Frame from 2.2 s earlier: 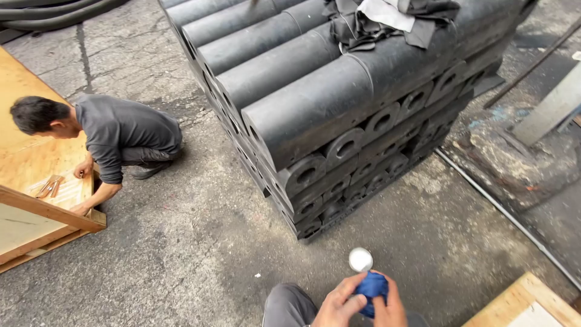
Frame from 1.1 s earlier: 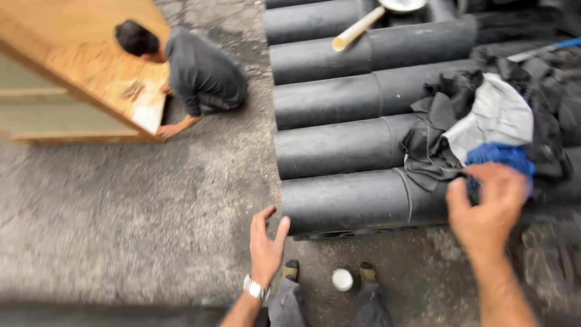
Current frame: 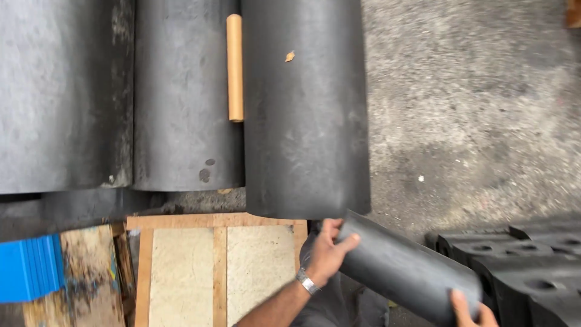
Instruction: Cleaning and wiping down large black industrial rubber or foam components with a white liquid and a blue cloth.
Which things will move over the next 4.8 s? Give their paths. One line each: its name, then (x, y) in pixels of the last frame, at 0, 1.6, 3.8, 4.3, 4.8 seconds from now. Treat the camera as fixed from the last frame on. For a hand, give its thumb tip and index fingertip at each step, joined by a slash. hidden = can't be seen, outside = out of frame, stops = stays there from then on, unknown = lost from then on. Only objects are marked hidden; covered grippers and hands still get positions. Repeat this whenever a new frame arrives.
blue cloth: hidden outside (228, 206) (286, 124) (281, 129)
black rubber D-shaped fender: (409, 268) (303, 190) stops
black and grey rag bundle: outside outside hidden hidden (330, 224)
left hand: (356, 238)/(341, 221) (370, 250)/(366, 245) (227, 202)/(238, 198) (281, 120)/(283, 123) (273, 206)/(286, 196)
right hand: (439, 278)/(449, 284) outside unknown

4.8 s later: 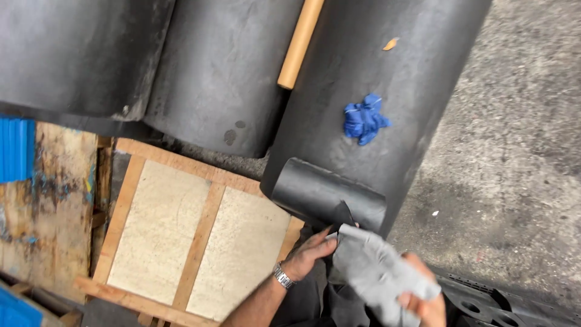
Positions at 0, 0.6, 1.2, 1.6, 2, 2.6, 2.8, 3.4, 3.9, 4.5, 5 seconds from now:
black rubber D-shaped fender: (329, 196) (350, 213) (362, 225) (330, 217) (339, 218) (339, 216) (328, 215) (323, 202) (320, 196) (313, 193) (335, 210)
black and grey rag bundle: (379, 271) (271, 165) (291, 185) (338, 202) (300, 164) (347, 166) (341, 182) (398, 220) (400, 187) (371, 254) (316, 261)
left hand: (336, 240)/(347, 223) (255, 202)/(270, 195) (304, 243)/(303, 210) (301, 224)/(295, 192) (300, 190)/(297, 194) (300, 192)/(295, 195) (292, 189)/(291, 193) (279, 183)/(281, 182) (278, 180)/(280, 175) (272, 179)/(275, 175) (293, 276)/(287, 241)
right hand: (416, 287)/(427, 275) (268, 190)/(282, 164) (281, 202)/(297, 178) (356, 218)/(362, 219) (306, 173)/(315, 162) (343, 192)/(349, 177) (314, 208)/(324, 192) (384, 234)/(390, 228) (386, 196)/(396, 192) (344, 251)/(342, 242) (298, 289)/(292, 273)

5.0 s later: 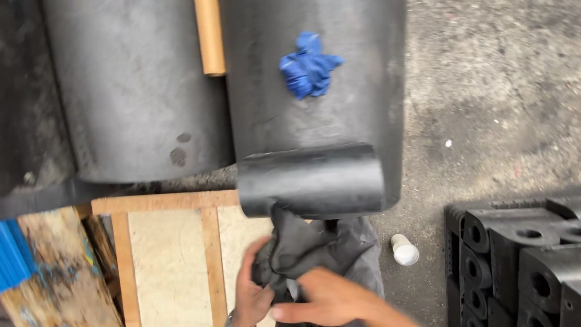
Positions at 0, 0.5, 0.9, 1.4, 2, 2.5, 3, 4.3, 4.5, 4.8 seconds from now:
black rubber D-shaped fender: (310, 182) (302, 188) (314, 175) (315, 181) (338, 186) (338, 182) (339, 189) (330, 195) (303, 189) (332, 198)
black and grey rag bundle: (300, 254) (365, 233) (265, 209) (287, 158) (258, 233) (246, 193) (230, 178) (249, 151) (359, 160) (323, 103)
left hand: (284, 279)/(265, 240) (342, 213)/(357, 201) (244, 210)/(241, 200) (272, 160)/(272, 147) (242, 232)/(243, 217) (253, 208)/(259, 205) (223, 180)/(235, 182) (294, 163)/(293, 156) (402, 186)/(403, 165) (297, 100)/(304, 93)
right hand: (282, 301)/(276, 280) (322, 187)/(325, 161) (342, 180)/(346, 161) (332, 186)/(345, 159) (362, 177)/(381, 155) (404, 195)/(417, 184) (400, 190)/(393, 184) (383, 208)/(384, 198) (377, 207)/(381, 201) (380, 202)/(381, 198)

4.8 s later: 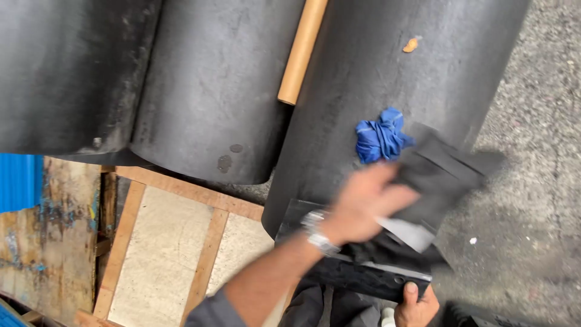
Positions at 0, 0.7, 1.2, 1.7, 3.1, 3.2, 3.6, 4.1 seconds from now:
black rubber D-shaped fender: (359, 259) (363, 243) (340, 250) (373, 257) (392, 283) (395, 289) (392, 296) (390, 308)
black and grey rag bundle: (422, 200) (280, 130) stops
left hand: (409, 196)/(408, 185) (276, 225)/(284, 227) (340, 301)/(306, 274) outside/(381, 295) outside/(405, 300) outside/(404, 302) (368, 308)/(388, 300) (357, 326)/(372, 303)
right hand: (412, 286)/(410, 278) (431, 259)/(419, 254) (417, 258)/(402, 248) (397, 273)/(389, 264) (419, 296)/(440, 273) (421, 298)/(444, 273) (395, 287)/(413, 276) (412, 322)/(430, 298)

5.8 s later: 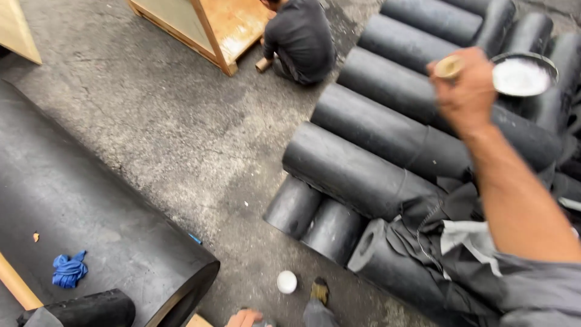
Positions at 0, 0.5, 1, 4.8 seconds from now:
pale wooden stick: (448, 68) hidden hidden outside
light grey and black rag bundle: (470, 247) (526, 217) (333, 170) (94, 313)
left hand: (264, 317)/(257, 314) (475, 202)/(470, 185) (277, 154)/(298, 144) outside

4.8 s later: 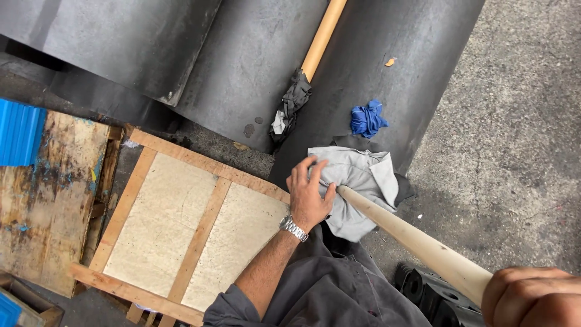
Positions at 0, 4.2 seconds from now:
light grey and black rag bundle: (356, 186) (335, 185)
left hand: (334, 186)/(330, 164) (370, 258)/(365, 208)

